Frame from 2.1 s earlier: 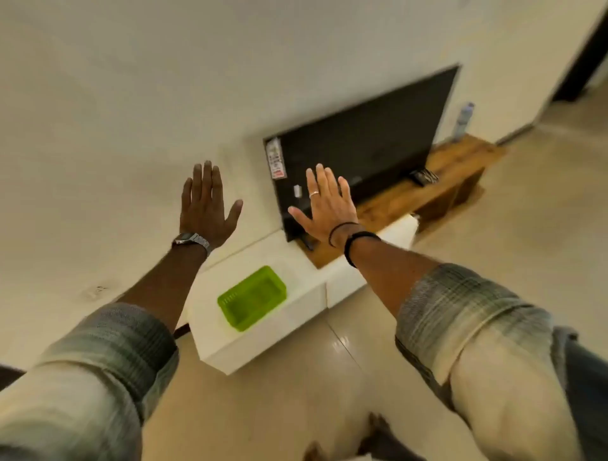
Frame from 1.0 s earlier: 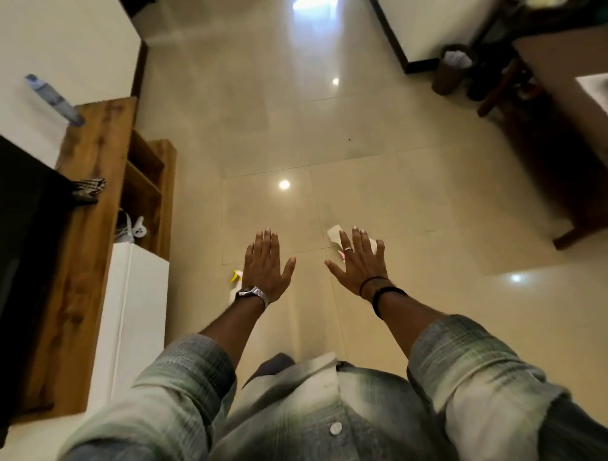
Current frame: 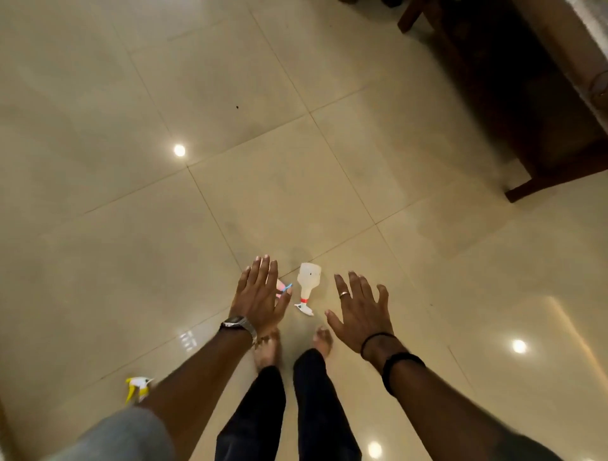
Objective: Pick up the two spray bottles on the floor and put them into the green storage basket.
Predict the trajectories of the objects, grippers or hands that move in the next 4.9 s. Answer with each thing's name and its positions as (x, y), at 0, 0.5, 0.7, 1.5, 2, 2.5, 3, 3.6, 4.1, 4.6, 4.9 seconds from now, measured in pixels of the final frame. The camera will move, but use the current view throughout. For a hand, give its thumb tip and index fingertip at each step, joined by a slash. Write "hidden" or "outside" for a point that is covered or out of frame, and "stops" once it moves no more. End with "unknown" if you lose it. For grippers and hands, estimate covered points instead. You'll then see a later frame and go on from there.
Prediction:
spray bottle with white trigger and red collar: (308, 283) (308, 283) (306, 280) (271, 319) outside outside hidden outside outside outside outside
left hand: (287, 284)/(271, 257) (294, 277)/(283, 266) (287, 284)/(277, 275) (267, 301)/(254, 285) outside outside unknown
right hand: (329, 306)/(341, 273) (306, 285)/(320, 265) (299, 282)/(319, 264) (265, 298)/(279, 279) outside unknown

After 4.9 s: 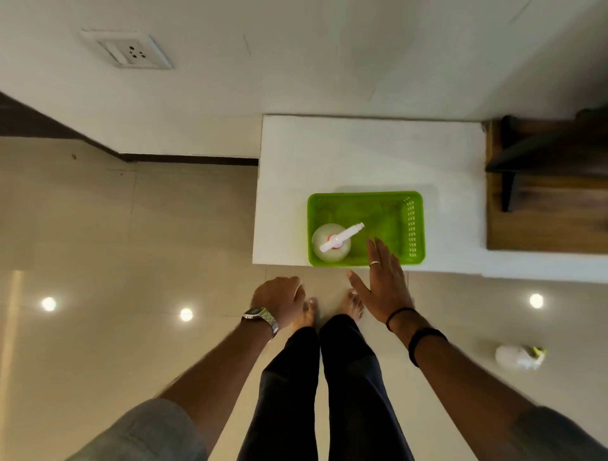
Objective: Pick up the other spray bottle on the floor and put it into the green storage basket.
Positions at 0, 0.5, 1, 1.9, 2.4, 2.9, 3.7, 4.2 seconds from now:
left hand: (302, 285)/(293, 292) (382, 371)/(372, 368) outside outside outside outside outside outside
right hand: (350, 273)/(372, 241) (444, 402)/(475, 384) outside outside outside outside outside outside

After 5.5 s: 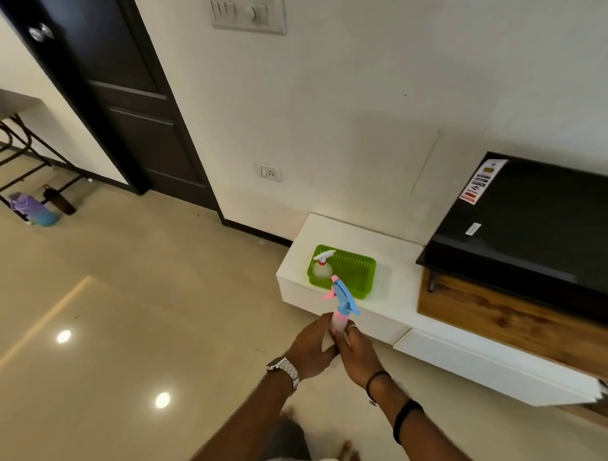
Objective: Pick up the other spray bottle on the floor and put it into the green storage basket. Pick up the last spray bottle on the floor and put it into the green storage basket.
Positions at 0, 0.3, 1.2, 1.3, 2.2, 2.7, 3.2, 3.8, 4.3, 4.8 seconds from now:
spray bottle with blue and pink trigger: (339, 318) (348, 274) stops
left hand: (339, 342)/(341, 317) (346, 289)/(350, 267) (309, 269)/(312, 275) (309, 267)/(313, 270) (316, 287)/(314, 286) (375, 393)/(385, 375) outside/(483, 442) (562, 446)/(558, 428) outside/(557, 457) outside
right hand: (334, 324)/(332, 332) (340, 274)/(341, 281) (344, 268)/(348, 269) (341, 270)/(347, 269) (334, 310)/(350, 301) (364, 425)/(400, 430) outside outside outside outside

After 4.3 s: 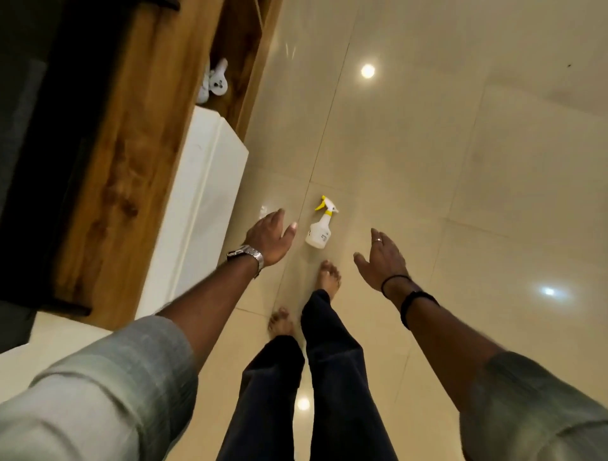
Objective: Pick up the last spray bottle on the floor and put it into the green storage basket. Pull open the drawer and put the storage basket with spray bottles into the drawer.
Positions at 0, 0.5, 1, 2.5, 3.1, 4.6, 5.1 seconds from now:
spray bottle with yellow trigger: (320, 229) (320, 229) (324, 230) outside outside (41, 450) (41, 450)
left hand: (293, 223)/(282, 210) (315, 223)/(307, 218) (317, 227)/(315, 230) outside outside outside unknown
right hand: (358, 252)/(378, 229) (334, 236)/(345, 230) (324, 228)/(327, 231) outside outside (93, 448)/(118, 404) unknown

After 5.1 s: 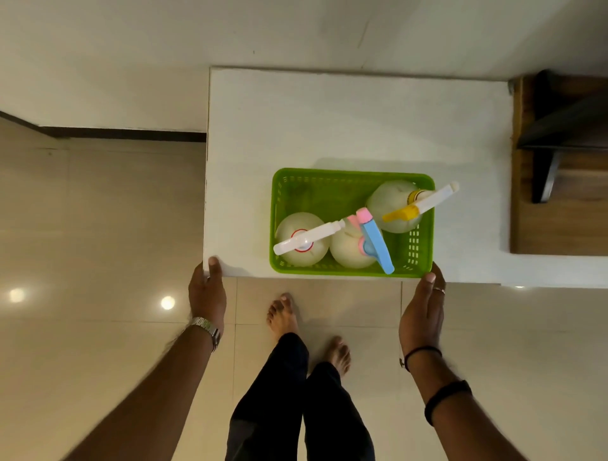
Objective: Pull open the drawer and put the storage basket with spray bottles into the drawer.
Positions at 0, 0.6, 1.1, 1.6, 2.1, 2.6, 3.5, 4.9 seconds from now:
spray bottle with white trigger and red collar: (302, 239) (302, 239) (302, 239) (302, 239) (302, 239) (302, 239) (302, 239) (277, 387)
spray bottle with blue and pink trigger: (357, 243) (357, 243) (357, 243) (357, 243) (357, 243) (357, 243) (357, 243) (325, 386)
spray bottle with yellow trigger: (400, 205) (400, 205) (400, 205) (400, 205) (400, 205) (400, 205) (400, 205) (359, 354)
green plastic basket: (352, 222) (352, 222) (352, 222) (352, 222) (352, 222) (352, 222) (352, 222) (320, 368)
white drawer: hidden (350, 297) (352, 310) (348, 329) (349, 342) (347, 352) (351, 359) (351, 359)

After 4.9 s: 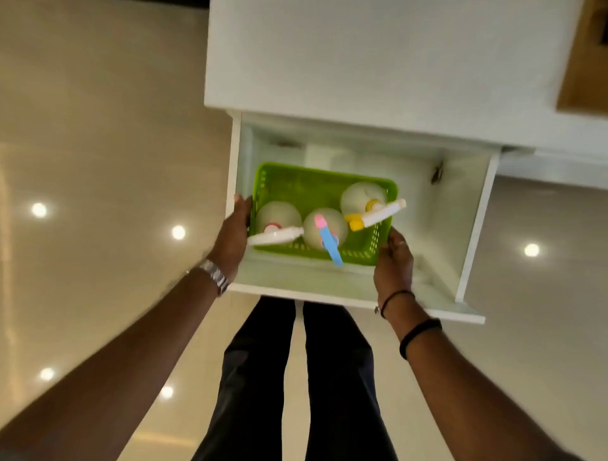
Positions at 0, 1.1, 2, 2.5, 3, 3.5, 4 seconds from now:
spray bottle with white trigger and red collar: (276, 226) (269, 231) (262, 235) (262, 235) (262, 235) (262, 235) hidden
spray bottle with blue and pink trigger: (326, 232) (299, 236) (298, 239) (298, 239) (298, 239) (298, 239) hidden
spray bottle with yellow trigger: (366, 203) (328, 217) (327, 219) (327, 219) (327, 219) (327, 219) hidden
green plastic basket: (322, 214) (298, 225) (295, 227) (295, 227) (295, 227) (295, 227) hidden
white drawer: (361, 219) (361, 219) (361, 219) (356, 215) (364, 186) (371, 154) (377, 127)
left hand: (237, 194)/(264, 195) (257, 210)/(263, 233) (231, 290)/(252, 296) (233, 254)/(265, 268) (236, 196)/(273, 217) (248, 123)/(276, 161) (245, 67)/(287, 101)
right hand: (382, 248)/(380, 227) (349, 248)/(344, 237) (394, 301)/(371, 314) (416, 274)/(389, 277) (426, 222)/(398, 237) (453, 146)/(424, 169) (468, 93)/(428, 114)

